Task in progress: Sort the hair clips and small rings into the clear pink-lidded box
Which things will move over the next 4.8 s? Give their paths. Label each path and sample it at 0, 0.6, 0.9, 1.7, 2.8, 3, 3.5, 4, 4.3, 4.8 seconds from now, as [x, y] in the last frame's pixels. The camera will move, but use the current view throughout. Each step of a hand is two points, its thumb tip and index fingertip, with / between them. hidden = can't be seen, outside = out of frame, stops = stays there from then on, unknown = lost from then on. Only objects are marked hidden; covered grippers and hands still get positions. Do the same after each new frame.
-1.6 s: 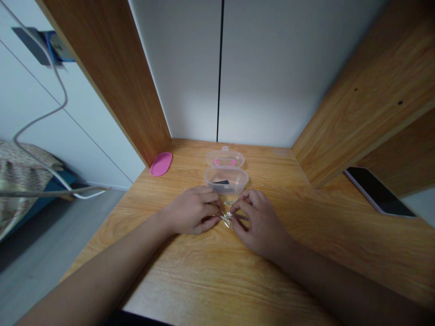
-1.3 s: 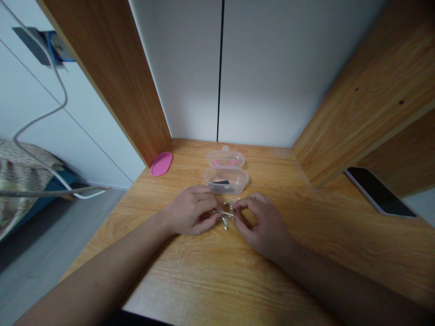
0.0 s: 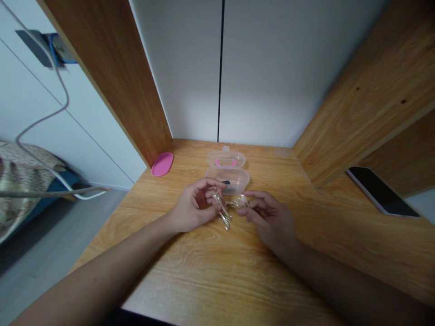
straight silver hair clip: [218, 200] [225, 197] [226, 198] [225, 187] [217, 178] [216, 178] [226, 192] [228, 193] stops
straight silver hair clip: [242, 200] [245, 192] [239, 197] [246, 193] [247, 189] [247, 189] [247, 191] [242, 193] [237, 196] [238, 197]
left hand: [225, 208]/[225, 190] [227, 204]/[232, 204] [228, 203]/[232, 206] [226, 198]/[230, 197] [224, 191]/[222, 196] [223, 190]/[221, 195] [230, 208]/[226, 215] [230, 208]/[226, 216] [230, 209]/[226, 216] [231, 211]/[228, 217]
right hand: [237, 208]/[241, 197] [248, 198]/[247, 195] [242, 203]/[242, 206] [240, 202]/[240, 202] [240, 200]/[240, 206] [241, 200]/[240, 205] [238, 203]/[238, 210] [239, 206]/[238, 216] [235, 211]/[233, 219] [235, 210]/[235, 219]

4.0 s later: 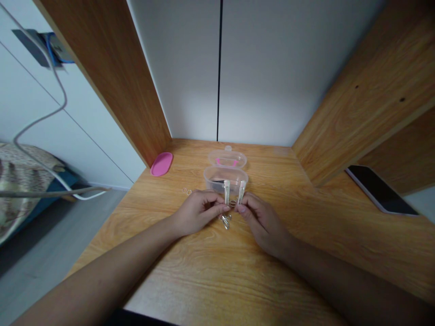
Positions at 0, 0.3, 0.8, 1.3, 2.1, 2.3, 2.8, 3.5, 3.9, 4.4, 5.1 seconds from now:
left hand: [229, 207]/[225, 215] [229, 209]/[226, 216] [230, 210]/[227, 216] [230, 211]/[225, 217] [230, 213]/[227, 217] [230, 213]/[227, 217] [231, 215]/[228, 218] [232, 216]/[228, 219] [232, 216]/[228, 219] [231, 215]/[227, 219] [230, 211]/[226, 216]
right hand: [238, 205]/[237, 216] [234, 210]/[232, 219] stops

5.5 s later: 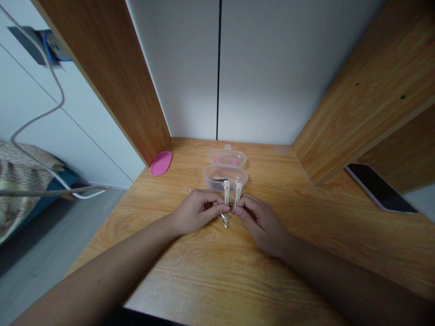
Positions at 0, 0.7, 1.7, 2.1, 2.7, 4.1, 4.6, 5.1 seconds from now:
straight silver hair clip: [226, 192] [220, 181] [222, 179] [222, 179] [222, 179] hidden hidden hidden
straight silver hair clip: [238, 194] [243, 183] [231, 179] stops
looped metal hair clip: [224, 219] [224, 219] [224, 219] [222, 217] [222, 221] [216, 199] [216, 195] [221, 197]
left hand: [229, 208]/[226, 213] [219, 187]/[221, 195] [221, 200]/[222, 201] [221, 219]/[223, 216] [218, 223]/[223, 221] [216, 193]/[224, 189] [216, 194]/[222, 196] [220, 199]/[220, 197]
right hand: [235, 208]/[237, 218] [243, 192]/[239, 202] [241, 197]/[238, 200] [238, 206]/[231, 202] [236, 209]/[232, 207] [237, 210]/[226, 215] [237, 212]/[227, 211] [242, 203]/[247, 194]

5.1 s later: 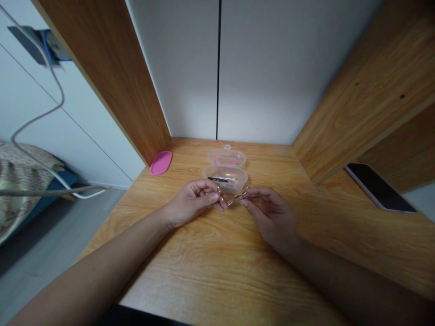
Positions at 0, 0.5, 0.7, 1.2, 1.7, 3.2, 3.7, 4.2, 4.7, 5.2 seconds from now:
looped metal hair clip: [221, 196] [221, 195] [217, 195] [222, 188] [222, 191] [225, 191] [224, 192] [226, 195] [226, 190] [220, 178]
left hand: [220, 198]/[220, 196] [223, 196]/[218, 195] [222, 191]/[218, 194] [224, 193]/[226, 202] [229, 202]/[226, 198] [229, 205]/[226, 201] [230, 206]/[225, 200] [231, 208]/[224, 202] [229, 203]/[226, 203] [221, 188]/[217, 173]
right hand: [242, 202]/[246, 194] [245, 201]/[242, 195] [245, 201]/[242, 193] [240, 203]/[243, 196] [243, 197]/[241, 190] [248, 192]/[246, 189] [244, 194]/[243, 190] [242, 198]/[240, 196] [245, 198]/[244, 198] [248, 193]/[247, 191]

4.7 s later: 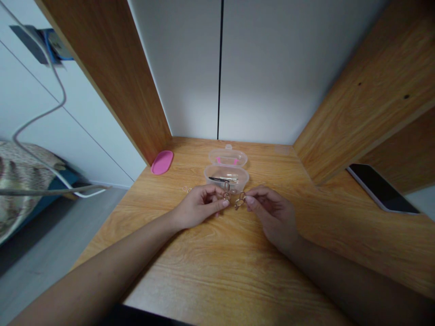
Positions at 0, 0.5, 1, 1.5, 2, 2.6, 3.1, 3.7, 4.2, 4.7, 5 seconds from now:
looped metal hair clip: [227, 190] [222, 178] [217, 174] [215, 177] [214, 180] [214, 180] [214, 180] [214, 180] [214, 180] hidden hidden
looped metal hair clip: [239, 200] [242, 197] [239, 186] [236, 184] [232, 183] [232, 183] [232, 183] [232, 183] [232, 183] hidden hidden
pink oval lid: [162, 162] [162, 162] [162, 162] [162, 162] [162, 162] [162, 162] [162, 160] [177, 162] [216, 162] [226, 172] [227, 174]
small black ring: hidden hidden hidden hidden [192, 194] [202, 193] stops
small black ring: hidden hidden hidden hidden [195, 193] [204, 194] [218, 198] stops
left hand: [231, 203]/[227, 203] [222, 188]/[218, 173] [214, 176]/[215, 178] [216, 178]/[218, 168] [194, 176]/[196, 172] [200, 196]/[200, 196] [183, 166]/[182, 169] [171, 167]/[168, 168] [198, 172]/[199, 172] [211, 179]/[210, 179] [210, 180]/[212, 179]
right hand: [247, 198]/[245, 199] [250, 193]/[249, 192] [250, 191]/[246, 183] [246, 196]/[245, 174] [251, 194]/[246, 190] [249, 197]/[243, 196] [248, 197]/[243, 197] [248, 198]/[242, 197] [251, 195]/[246, 196] stops

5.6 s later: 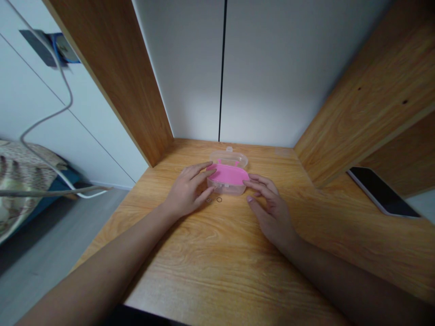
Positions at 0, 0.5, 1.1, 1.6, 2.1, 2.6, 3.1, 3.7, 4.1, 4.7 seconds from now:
small black ring: [203, 193] [203, 193] [203, 193] [203, 193] [203, 193] [206, 197] [218, 204] [211, 200] stops
small pale ring: [209, 199] [209, 199] [209, 199] [209, 199] [209, 199] [209, 200] [220, 205] [217, 208] [219, 210] [227, 206]
left hand: [214, 187]/[218, 170] [214, 188]/[215, 167] [213, 189]/[216, 167] [214, 187]/[217, 167] [200, 183]/[202, 176] [205, 200]/[206, 198] [219, 207]/[220, 207] [211, 198]/[212, 199] [195, 201]/[198, 199] [209, 208]/[211, 209]
right hand: [249, 196]/[242, 184] [245, 199]/[241, 177] [240, 210]/[243, 175] [240, 210]/[244, 174] [244, 206]/[247, 174] [247, 211]/[238, 212] [237, 217]/[225, 215] [231, 228]/[214, 217] [232, 227]/[216, 217] [236, 217]/[226, 214]

